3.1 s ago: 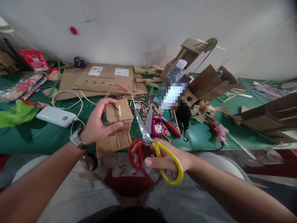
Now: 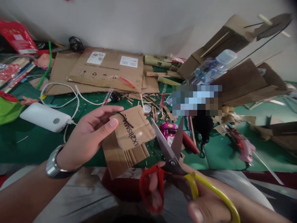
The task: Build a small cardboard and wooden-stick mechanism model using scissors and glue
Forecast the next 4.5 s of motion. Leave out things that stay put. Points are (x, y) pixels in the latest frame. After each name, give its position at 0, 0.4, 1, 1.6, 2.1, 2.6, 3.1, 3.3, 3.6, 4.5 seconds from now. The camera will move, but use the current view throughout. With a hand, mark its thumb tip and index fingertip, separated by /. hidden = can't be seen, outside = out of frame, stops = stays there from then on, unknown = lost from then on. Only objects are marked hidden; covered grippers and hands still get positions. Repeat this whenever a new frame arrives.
scissors with red and yellow handles: (174, 167) (177, 196) (160, 177) (162, 178) (162, 176) (160, 176) (162, 174) (162, 176) (165, 174) (167, 179)
small cardboard box model with wooden stick and black cord: (132, 131) (134, 131) (141, 145) (141, 146) (140, 146) (140, 147) (140, 143) (141, 143) (142, 145) (143, 150)
left hand: (120, 120)/(123, 111) (123, 123)/(125, 113) (134, 139)/(135, 126) (136, 143)/(135, 130) (136, 143)/(135, 130) (136, 142)/(135, 129) (136, 142)/(132, 128) (137, 143)/(133, 129) (139, 153)/(132, 135) (138, 163)/(132, 145)
right hand: outside/(160, 199) outside (182, 191)/outside (172, 213)/outside (173, 216)/outside (176, 171)/outside (160, 192)/outside (164, 190)/outside (179, 168)/outside (178, 165)/outside

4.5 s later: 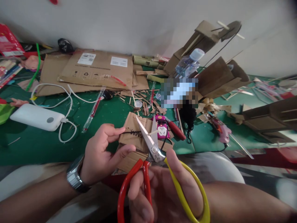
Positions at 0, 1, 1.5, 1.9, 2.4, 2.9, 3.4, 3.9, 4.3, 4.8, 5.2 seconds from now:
scissors with red and yellow handles: (155, 153) (156, 162) (156, 166) (152, 157) (151, 153) (152, 156) (153, 154) (153, 156) (152, 154) (153, 157) (152, 158)
left hand: (132, 145)/(126, 131) (141, 160)/(139, 126) (137, 154)/(133, 124) (137, 154)/(139, 132) (138, 155)/(137, 138) (137, 157)/(138, 142) (138, 157)/(137, 146) (139, 157)/(138, 147) (138, 156)/(138, 147) (138, 154)/(137, 147) (138, 157)/(139, 148)
right hand: (165, 144)/(130, 199) (169, 173)/(138, 211) (172, 173)/outside (160, 158)/(142, 203) (158, 147)/(150, 200) (166, 146)/(151, 198) (158, 148)/(156, 194) (151, 152)/(156, 195) (150, 151)/(153, 195) (148, 171)/(160, 198) (162, 159)/(145, 200)

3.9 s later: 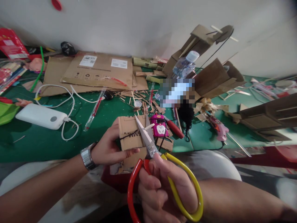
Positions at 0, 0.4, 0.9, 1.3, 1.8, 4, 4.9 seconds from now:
left hand: (139, 152)/(138, 143) (138, 151)/(138, 143) (138, 150)/(137, 143) (138, 152)/(138, 144) (138, 149)/(138, 141) (137, 150)/(138, 135) (136, 148)/(138, 129)
right hand: (150, 148)/(154, 185) (149, 146)/(151, 185) (147, 163)/(158, 186) (159, 152)/(144, 188) (147, 165)/(156, 191) (172, 172)/(142, 198) (168, 151)/(143, 208)

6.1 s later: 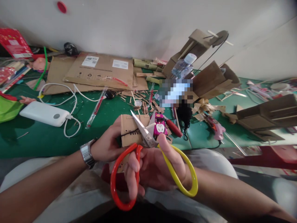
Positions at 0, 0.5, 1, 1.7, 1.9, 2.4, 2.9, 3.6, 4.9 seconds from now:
right hand: (161, 128)/(138, 169) (164, 134)/(145, 177) (168, 132)/(128, 168) (163, 132)/(123, 170) (158, 127)/(136, 167) (163, 126)/(143, 165) (162, 128)/(148, 169) (159, 130)/(147, 169) (156, 133)/(144, 170)

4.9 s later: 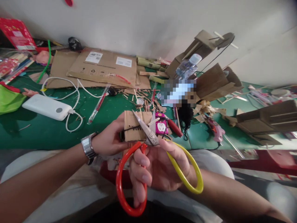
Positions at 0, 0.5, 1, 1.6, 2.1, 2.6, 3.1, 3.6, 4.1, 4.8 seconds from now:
scissors with red and yellow handles: (153, 139) (155, 138) (152, 136) (161, 140) (164, 116) (153, 118) (148, 117) stops
small cardboard box model with wooden stick and black cord: (136, 128) (136, 126) (136, 125) (126, 112) (123, 111) (130, 122) (129, 123) (129, 123) (129, 125) (129, 127)
left hand: (140, 146)/(142, 135) (141, 144)/(142, 133) (140, 141)/(143, 129) (134, 125)/(131, 113) (132, 122)/(128, 112) (140, 141)/(132, 124) (143, 145)/(135, 124) (141, 142)/(133, 124) (142, 147)/(135, 123) (125, 122)/(127, 102)
right hand: (160, 130)/(148, 165) (156, 144)/(154, 167) (160, 141)/(145, 162) (180, 185)/(137, 176) (158, 131)/(169, 123) (156, 132)/(157, 120) (155, 129)/(161, 124) (154, 129)/(161, 127) (156, 129)/(158, 123) (159, 128)/(160, 124)

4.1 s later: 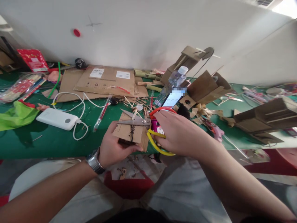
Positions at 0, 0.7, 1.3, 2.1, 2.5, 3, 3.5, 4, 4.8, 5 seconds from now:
scissors with red and yellow handles: (147, 123) (147, 123) (146, 122) (143, 123) (142, 123) (144, 127) (146, 125) (143, 121) (144, 119) (146, 116)
small cardboard box model with wooden stick and black cord: (130, 130) (130, 131) (129, 131) (129, 131) (128, 134) (130, 136) (131, 135) (130, 131) (130, 128) (131, 128)
left hand: (143, 149)/(135, 128) (127, 126)/(127, 110) (126, 121)/(126, 112) (128, 127)/(129, 115) (127, 125)/(131, 119) (125, 127)/(131, 119) (108, 123)/(121, 116) (136, 143)/(126, 123) (135, 136)/(132, 120) (134, 137)/(131, 119)
right hand: (154, 132)/(156, 127) (156, 131)/(157, 127) (154, 131)/(158, 121) (146, 135)/(142, 115) (150, 134)/(148, 123) (150, 135)/(149, 126) (152, 134)/(150, 126) (153, 129)/(143, 113) (151, 131)/(144, 112) (158, 127)/(146, 112)

